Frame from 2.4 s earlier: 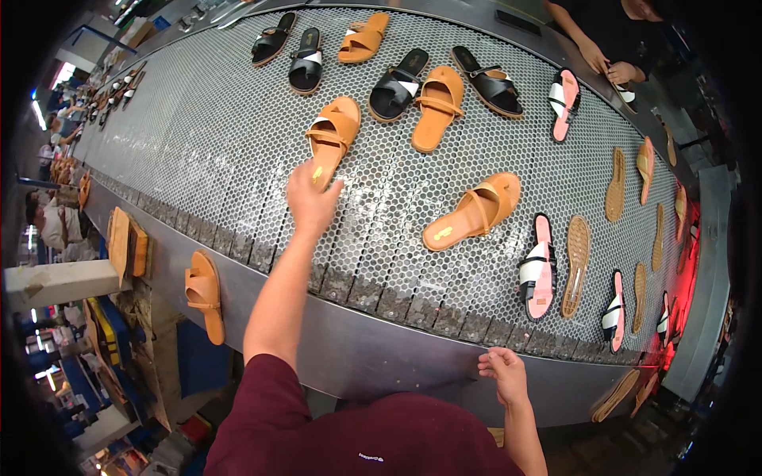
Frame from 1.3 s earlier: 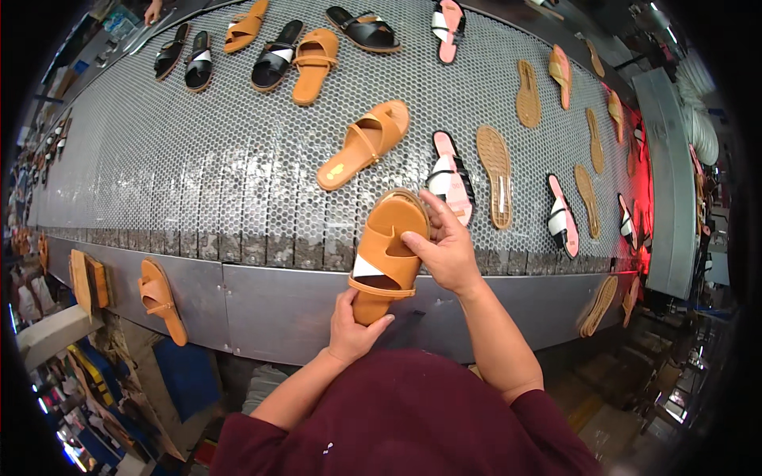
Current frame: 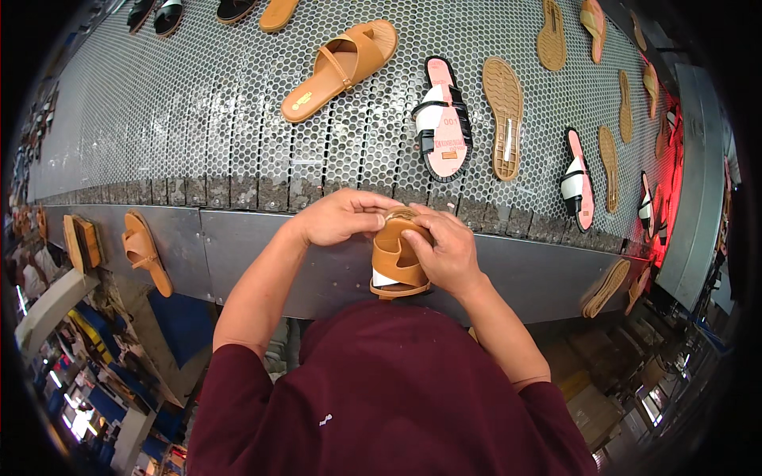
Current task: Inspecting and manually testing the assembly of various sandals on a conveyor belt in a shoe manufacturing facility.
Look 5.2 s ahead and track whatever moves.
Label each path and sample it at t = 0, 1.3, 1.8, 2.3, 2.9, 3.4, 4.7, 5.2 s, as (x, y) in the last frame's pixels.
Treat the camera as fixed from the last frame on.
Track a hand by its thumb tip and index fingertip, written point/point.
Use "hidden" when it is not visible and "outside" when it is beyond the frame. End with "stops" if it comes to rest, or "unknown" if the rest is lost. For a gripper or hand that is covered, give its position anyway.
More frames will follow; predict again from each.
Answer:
tan sandal with white patch: (399, 257) (407, 265) (417, 267) (421, 263) (430, 264) (430, 261) (450, 264) (484, 258)
left hand: (384, 221)/(402, 209) (389, 234)/(407, 221) (399, 246)/(415, 222) (403, 240)/(414, 219) (413, 237)/(417, 219) (413, 238)/(416, 219) (427, 244)/(429, 231) (461, 230)/(460, 217)
right hand: (409, 233)/(418, 220) (416, 244)/(421, 232) (420, 256)/(436, 227) (423, 251)/(436, 221) (431, 246)/(441, 219) (430, 247)/(443, 224) (452, 249)/(464, 233) (496, 230)/(497, 225)

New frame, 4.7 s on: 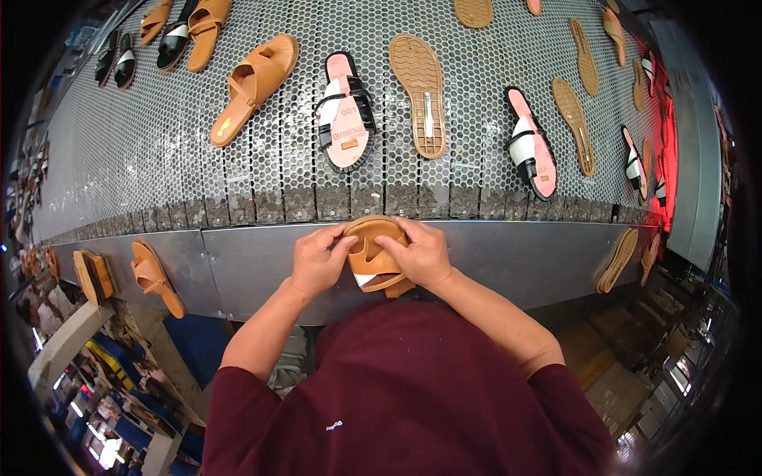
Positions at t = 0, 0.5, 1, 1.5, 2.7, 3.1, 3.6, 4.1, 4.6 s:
tan sandal with white patch: (380, 256) (411, 244) (454, 254) (471, 269) (485, 275) (492, 275) (491, 258) (500, 265) (503, 260)
left hand: (352, 237)/(352, 224) (379, 218)/(378, 204) (416, 232)/(416, 221) (438, 249)/(438, 234) (461, 245)/(460, 230) (471, 240)/(470, 229) (457, 221)/(456, 212) (467, 227)/(467, 217) (463, 224)/(463, 212)
right hand: (380, 240)/(393, 221) (419, 212)/(423, 207) (453, 212)/(451, 202) (465, 225)/(460, 226) (472, 238)/(461, 233) (479, 235)/(468, 230) (490, 234)/(477, 213) (498, 227)/(489, 225) (510, 240)/(497, 222)

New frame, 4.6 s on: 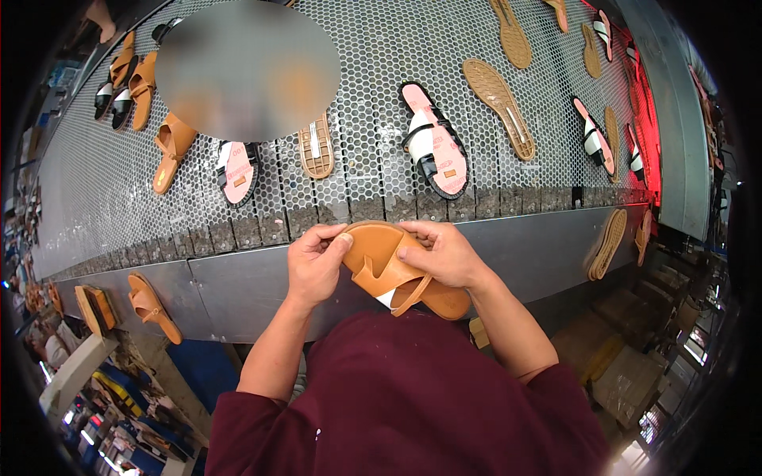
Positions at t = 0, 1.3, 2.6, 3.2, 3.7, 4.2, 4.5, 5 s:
tan sandal with white patch: (399, 271) (430, 257) (351, 207) (363, 225) (382, 105) (359, 7) stops
tan sandal with beige patch: (173, 148) (173, 148) (173, 148) (173, 148) (173, 148) (176, 136) (179, 182) (317, 270)
left hand: (347, 239)/(347, 228) (388, 248)/(389, 247) (275, 206)/(288, 202) (278, 236)/(289, 221) (200, 216)/(182, 214) (191, 175)/(173, 166) (220, 227)/(195, 207) (283, 264)/(269, 228)
right hand: (399, 250)/(392, 231) (429, 218)/(420, 194) (412, 249)/(403, 237) (442, 239)/(429, 227) (447, 139)/(432, 131) (325, 83)/(340, 75) (223, 153)/(253, 97) (330, 246)/(326, 228)

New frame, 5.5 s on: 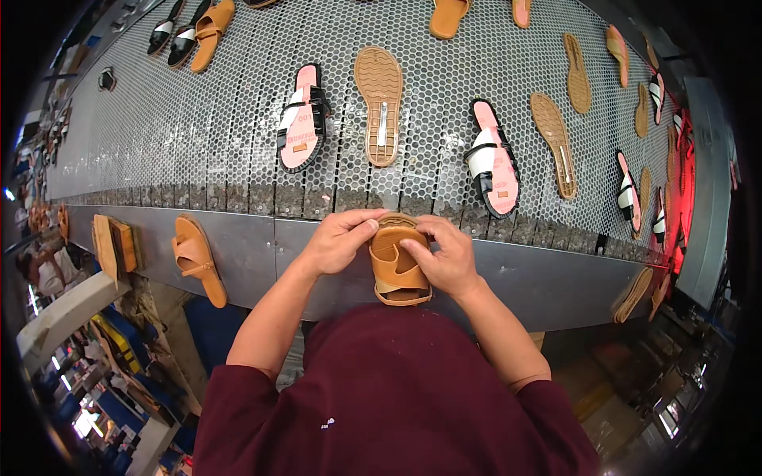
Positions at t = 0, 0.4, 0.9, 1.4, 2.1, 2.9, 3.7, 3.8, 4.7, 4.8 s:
tan sandal with beige patch: (400, 262) (408, 259) (414, 260) (420, 263) (427, 269) (433, 268) (497, 307) (498, 307) (512, 303) (514, 296)
left hand: (375, 225)/(387, 212) (381, 243)/(392, 213) (384, 243)/(391, 217) (387, 245)/(388, 228) (400, 243)/(399, 227) (400, 241)/(398, 226) (453, 265)/(450, 258) (454, 267)/(450, 260) (471, 268)/(467, 254) (478, 262)/(474, 247)
right hand: (408, 242)/(418, 227) (414, 237)/(423, 224) (415, 241)/(427, 219) (412, 244)/(423, 218) (416, 241)/(420, 223) (422, 245)/(425, 229) (469, 267)/(462, 265) (468, 268)/(462, 267) (484, 261)/(476, 260) (490, 255)/(481, 254)

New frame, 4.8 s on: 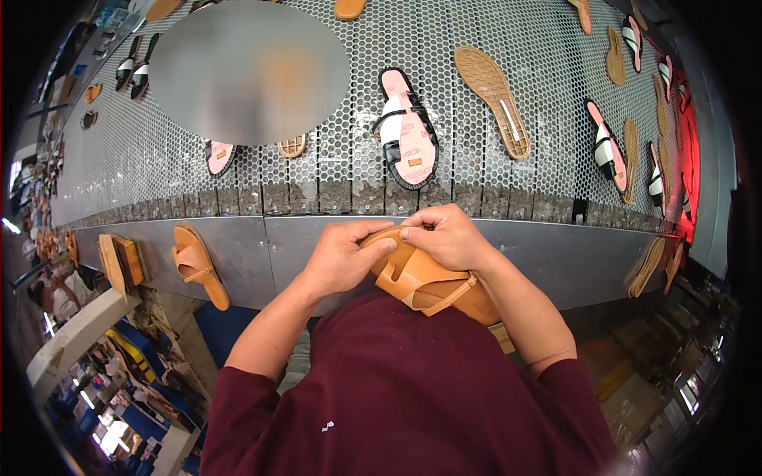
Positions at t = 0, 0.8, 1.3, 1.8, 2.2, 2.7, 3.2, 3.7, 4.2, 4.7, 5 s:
tan sandal with beige patch: (429, 278) (458, 246) (427, 247) (447, 273) (455, 275) (463, 274) (469, 271) (475, 271) (495, 232) (518, 230) (523, 233)
left hand: (389, 242)/(389, 226) (412, 218)/(410, 198) (447, 231)/(448, 181) (472, 236)/(469, 217) (483, 232)/(479, 220) (488, 230)/(484, 220) (492, 224)/(487, 218) (502, 221)/(498, 218) (503, 177)/(499, 163) (521, 167)/(519, 160) (528, 169)/(526, 162)
right hand: (405, 233)/(401, 233) (459, 186)/(449, 186) (476, 202)/(474, 169) (487, 227)/(483, 211) (497, 225)/(490, 213) (504, 226)/(499, 213) (515, 227)/(507, 209) (515, 218)/(507, 205) (528, 184)/(515, 180) (541, 170)/(525, 166) (546, 167)/(530, 161)

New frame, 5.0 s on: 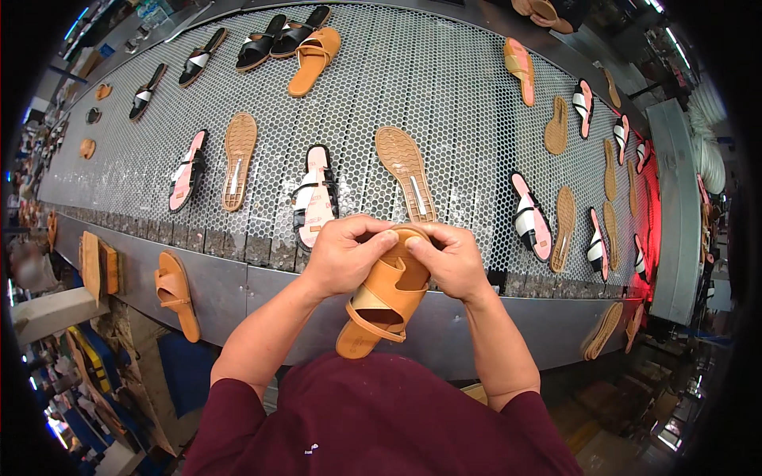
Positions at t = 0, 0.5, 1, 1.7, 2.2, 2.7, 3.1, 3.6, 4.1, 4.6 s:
tan sandal with beige patch: (385, 294) (398, 303) (405, 289) (380, 259) (349, 257) (325, 288) (297, 312) (304, 311) (316, 317) (333, 246)
left hand: (393, 236)/(397, 230) (408, 249)/(411, 235) (408, 238)/(414, 227) (314, 243)/(333, 227) (294, 234)/(300, 208) (273, 259)/(281, 249) (279, 287)/(285, 279) (286, 292)/(294, 281) (296, 296)/(304, 287) (287, 247)/(297, 242)
right hand: (412, 235)/(401, 230) (422, 237)/(415, 235) (404, 213)/(400, 210) (440, 302)/(424, 292) (418, 296)/(411, 275) (395, 321)/(394, 299) (315, 340)/(306, 271) (318, 332)/(313, 277) (324, 342)/(326, 283) (389, 286)/(407, 242)

